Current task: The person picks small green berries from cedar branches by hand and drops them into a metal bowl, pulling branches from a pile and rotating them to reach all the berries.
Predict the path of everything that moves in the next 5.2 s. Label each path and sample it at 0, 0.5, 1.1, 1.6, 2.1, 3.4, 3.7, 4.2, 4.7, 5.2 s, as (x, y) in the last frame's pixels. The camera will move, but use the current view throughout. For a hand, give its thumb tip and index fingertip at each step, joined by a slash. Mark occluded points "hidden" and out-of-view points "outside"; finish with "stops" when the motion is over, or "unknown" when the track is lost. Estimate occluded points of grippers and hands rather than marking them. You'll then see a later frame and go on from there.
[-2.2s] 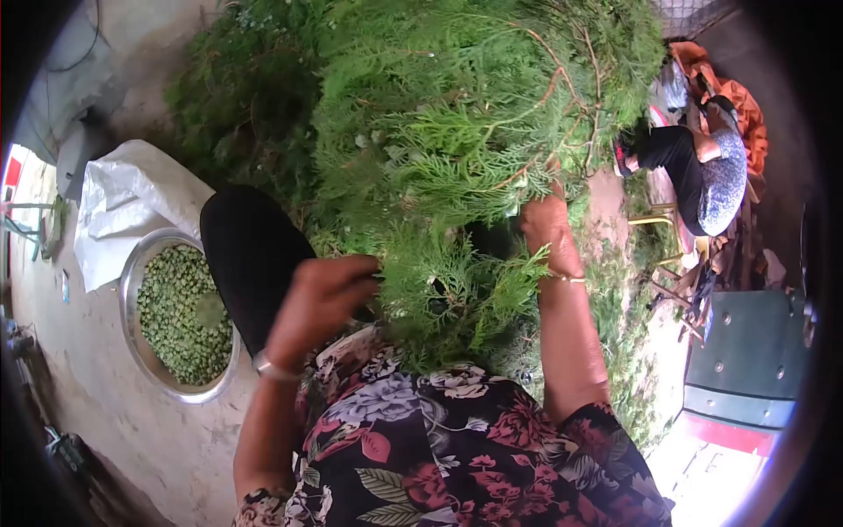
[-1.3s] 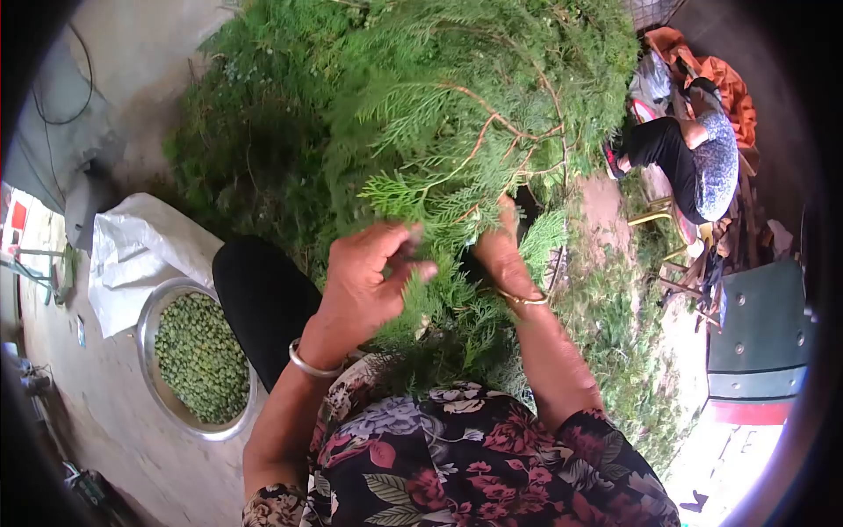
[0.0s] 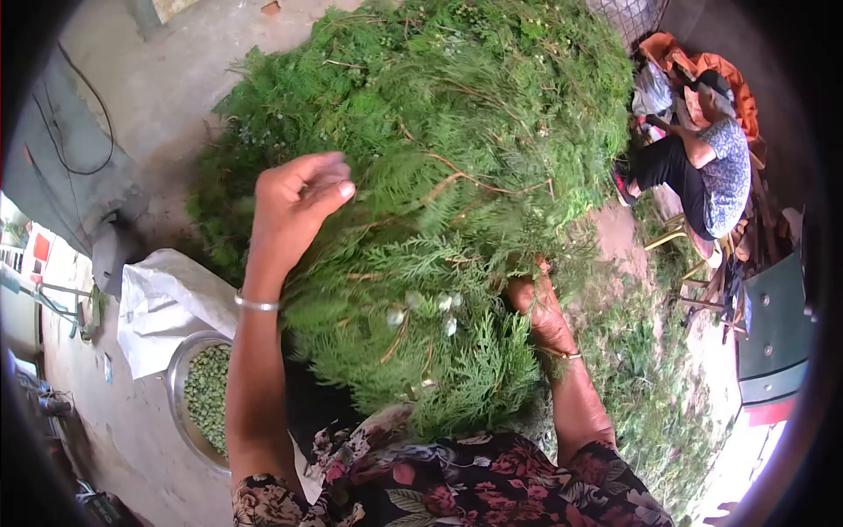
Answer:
leafy cedar branch: (441, 250) (437, 224) (446, 229) (438, 237) (462, 240) (435, 240) (448, 241) (467, 240) (465, 243) (432, 255)
left hand: (342, 186)/(344, 161) (470, 267)/(467, 251) (449, 311)/(439, 313) (443, 346)/(421, 351) (427, 356)/(416, 353) (413, 300)/(395, 279) (415, 308)/(398, 294) (371, 299)/(369, 290) (379, 322)/(377, 297) (340, 312)/(357, 309)
right hand: (510, 283)/(503, 273) (475, 272)/(483, 263) (481, 281)/(486, 270) (477, 280)/(485, 266) (471, 289)/(481, 271) (481, 279)/(491, 268) (482, 284)/(490, 274) (476, 289)/(483, 279) (468, 294)/(476, 283) (468, 288)/(475, 275)

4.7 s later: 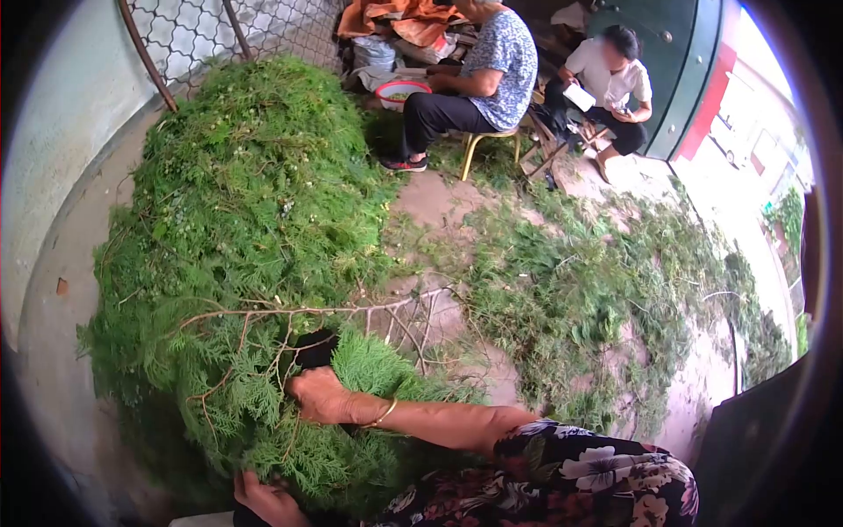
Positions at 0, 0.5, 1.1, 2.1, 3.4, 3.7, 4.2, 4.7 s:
leafy cedar branch: (270, 382) (273, 400) (260, 413) (278, 396) (280, 396) (293, 385) stops
left hand: (272, 482)/(259, 466) (247, 495)/(253, 485) (277, 486)/(276, 492) (257, 516)/(264, 510) (273, 489)/(285, 494) (283, 495)/(295, 504) outside outside
right hand: (308, 410)/(307, 397) (315, 398)/(310, 385) (301, 406)/(305, 386) (330, 384)/(319, 371) (330, 379)/(338, 375) (336, 368)/(334, 355) (330, 385)/(337, 370) (332, 371)/(331, 364)

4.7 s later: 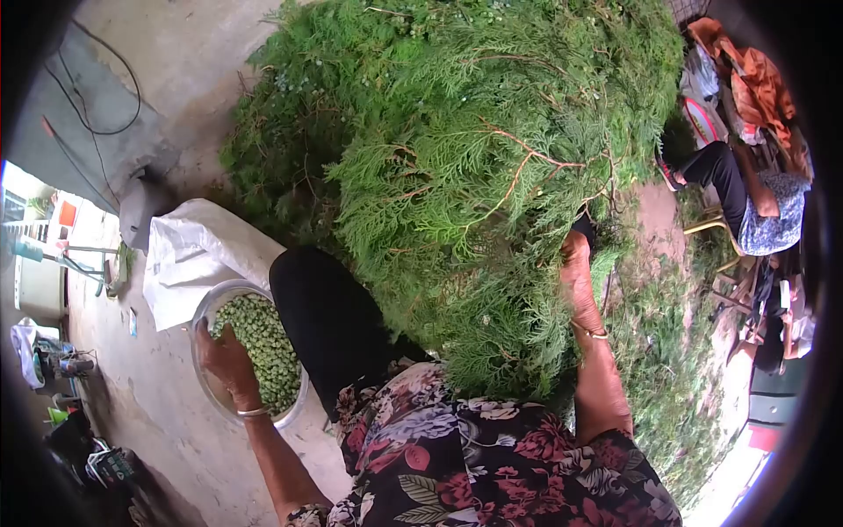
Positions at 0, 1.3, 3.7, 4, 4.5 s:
leafy cedar branch: (494, 211) (506, 214) (516, 230) (522, 247) (499, 244)
left hand: (226, 326)/(206, 317) (455, 235)/(454, 234) (370, 234)/(361, 191) (372, 262)/(375, 241) (300, 273)/(294, 248)
right hand: (552, 240)/(547, 233) (541, 258)/(559, 248) (576, 261)/(577, 250) (564, 287)/(567, 269) (556, 294)/(548, 273)

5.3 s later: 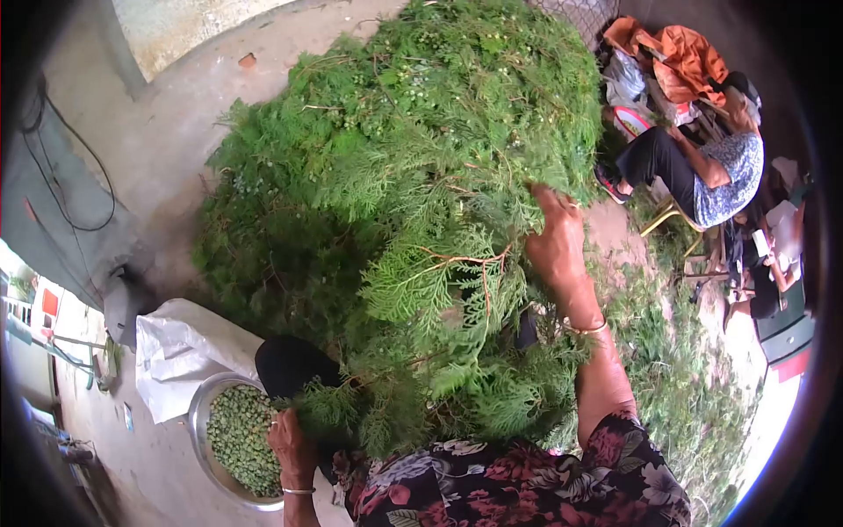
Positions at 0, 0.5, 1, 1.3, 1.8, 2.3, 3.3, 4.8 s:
leafy cedar branch: (448, 290) (445, 367) (448, 303) (442, 316) (415, 327) (408, 318) (423, 321) (432, 313)
left hand: (303, 426)/(295, 412) (299, 410)/(290, 394) (255, 355)/(257, 344) (222, 325)/(229, 318) (248, 360)/(254, 353) (434, 385)/(430, 364) (384, 404)/(382, 387) (360, 388)/(364, 383)
right hand: (523, 226)/(536, 193) (535, 327)/(532, 286) (638, 216)/(635, 200) (566, 313)/(569, 278) (521, 289)/(520, 260) (469, 327)/(462, 295) (409, 392)/(407, 374) (506, 285)/(508, 272)

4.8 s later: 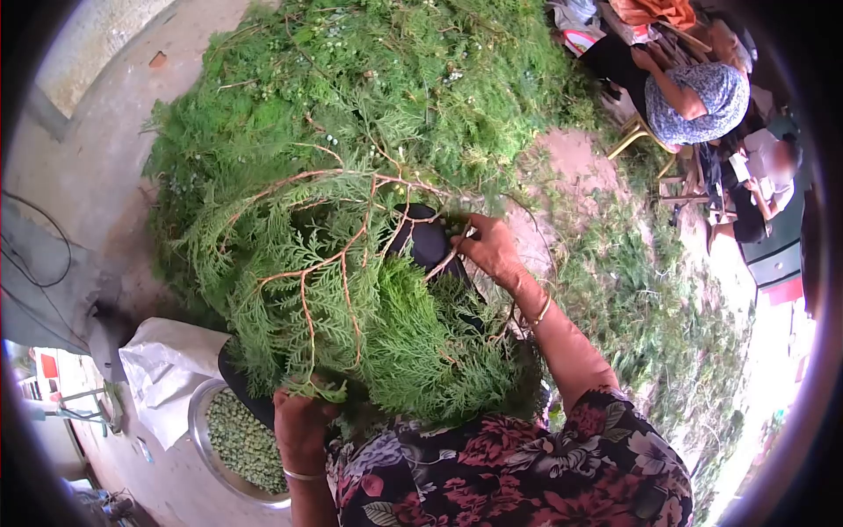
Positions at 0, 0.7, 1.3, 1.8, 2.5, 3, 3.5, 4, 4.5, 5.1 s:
leafy cedar branch: (369, 290) (370, 284) (372, 287) (369, 284) (387, 278) (380, 264) (361, 281) (364, 276) (378, 275) (368, 278)
handful of small green berries: hidden hidden hidden hidden (324, 390) (465, 295) hidden hidden hidden (422, 330)
left hand: (308, 388)/(312, 381) (315, 397)/(325, 388) (322, 387)/(329, 384) (318, 393)/(322, 384) (317, 392)/(331, 384) (459, 305)/(473, 296) (449, 305)/(447, 290) (467, 311)/(455, 281) (458, 315)/(449, 302) (429, 316)/(429, 313)
right hand: (453, 239)/(455, 223) (475, 247)/(477, 227) (470, 255)/(474, 214) (459, 260)/(460, 254) (529, 286)/(519, 258) (511, 282)/(512, 254) (483, 286)/(473, 268) (466, 304)/(461, 290) (460, 313)/(456, 302) (461, 308)/(455, 299)

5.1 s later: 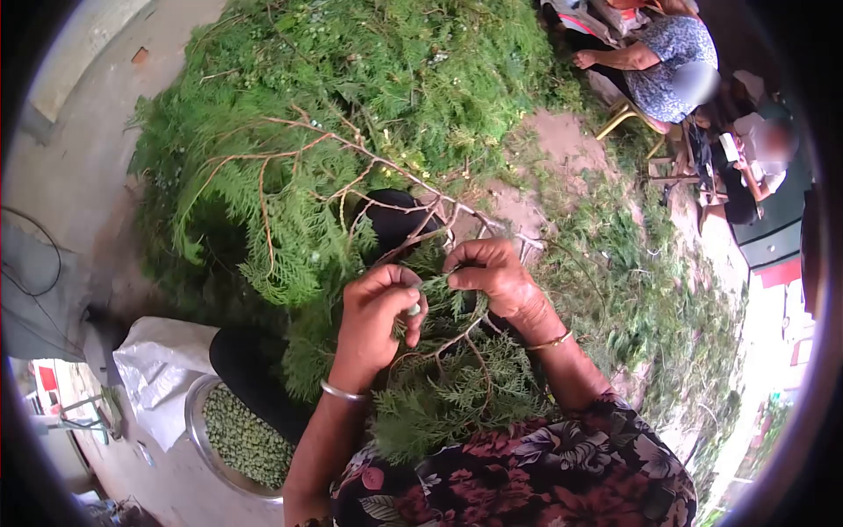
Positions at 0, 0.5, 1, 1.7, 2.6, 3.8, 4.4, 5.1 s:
leafy cedar branch: (356, 257) (354, 252) (343, 253) (332, 242) (313, 257) (333, 263) (343, 263) (336, 196)
handful of small green berries: (414, 308) (281, 361) (186, 391) hidden hidden hidden hidden hidden
left hand: (419, 293)/(420, 290) (420, 295)/(420, 301) (178, 396)/(174, 379) (327, 259)/(309, 257) (296, 314)/(300, 309) (300, 347)/(295, 331) (196, 445)/(182, 448) (225, 418)/(220, 411)
right hand: (453, 284)/(446, 276) (445, 288)/(438, 278) (439, 283)/(433, 237) (430, 286)/(424, 238) (293, 281)/(304, 290) (315, 280)/(331, 291) (465, 242)/(445, 189) (438, 150)/(437, 124)

